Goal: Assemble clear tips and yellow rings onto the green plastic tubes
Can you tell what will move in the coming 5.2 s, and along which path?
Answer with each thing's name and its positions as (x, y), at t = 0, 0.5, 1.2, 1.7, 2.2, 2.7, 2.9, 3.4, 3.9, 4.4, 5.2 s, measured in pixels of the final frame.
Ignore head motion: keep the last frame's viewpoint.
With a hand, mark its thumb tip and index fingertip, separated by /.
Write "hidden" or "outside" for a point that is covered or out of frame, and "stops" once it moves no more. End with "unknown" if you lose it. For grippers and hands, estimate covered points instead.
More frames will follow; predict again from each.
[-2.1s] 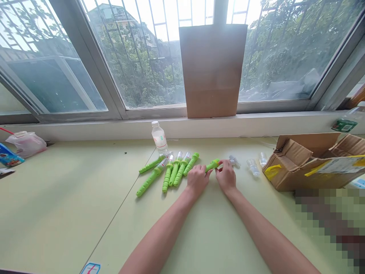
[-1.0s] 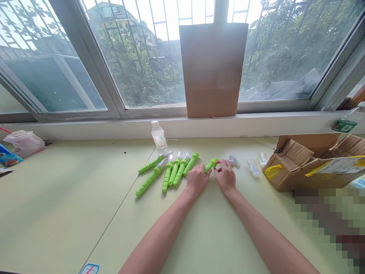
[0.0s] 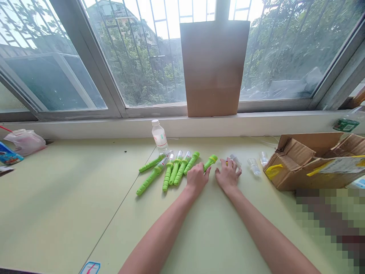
green ribbed plastic tube: (207, 165) (206, 164) (209, 166) (207, 166) (209, 165) (207, 164) (206, 164) (206, 164) (208, 167) (210, 172) (208, 168)
small clear tip with red insert: hidden (231, 158) (227, 161) (222, 162) (223, 157) (219, 154) (218, 153) (218, 153) (221, 159) (227, 168) (221, 166)
large clear plastic cap: (254, 168) (254, 168) (254, 168) (254, 168) (254, 168) (247, 164) (244, 163) (238, 163) (233, 159) (231, 168) (224, 166)
left hand: (208, 168)/(203, 170) (208, 167)/(203, 170) (208, 170)/(206, 168) (204, 168)/(207, 165) (207, 169)/(208, 166) (206, 168)/(205, 166) (205, 168)/(204, 165) (205, 168)/(204, 164) (205, 171)/(206, 167) (206, 176)/(209, 172) (204, 172)/(208, 168)
right hand: (219, 169)/(220, 161) (221, 169)/(219, 163) (235, 159)/(232, 155) (225, 159)/(223, 158) (236, 159)/(231, 156) (246, 166)/(248, 160) (250, 163)/(252, 153) (236, 164)/(244, 156) (239, 157)/(237, 158) (238, 157)/(235, 165) (227, 159)/(225, 163)

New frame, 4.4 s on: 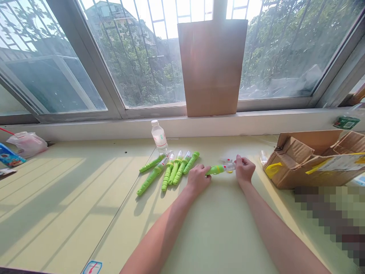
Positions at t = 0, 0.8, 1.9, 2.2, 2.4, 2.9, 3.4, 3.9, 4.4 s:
large clear plastic cap: (231, 167) (224, 165) (228, 164) (224, 163) (226, 164) (226, 164) (223, 166) (220, 170) (217, 165)
left hand: (207, 175)/(210, 171) (204, 172)/(209, 167) (212, 173)/(213, 168) (206, 171)/(208, 168) (210, 172)/(213, 168) (209, 171)/(208, 166) (206, 174)/(208, 171) (201, 174)/(203, 176) (200, 168)/(201, 170)
right hand: (238, 155)/(235, 164) (227, 158)/(225, 162) (227, 156)/(228, 158) (228, 157)/(224, 159) (229, 155)/(226, 159) (226, 157)/(225, 161) (226, 161)/(224, 162) (224, 170)/(222, 172) (225, 168)/(223, 170)

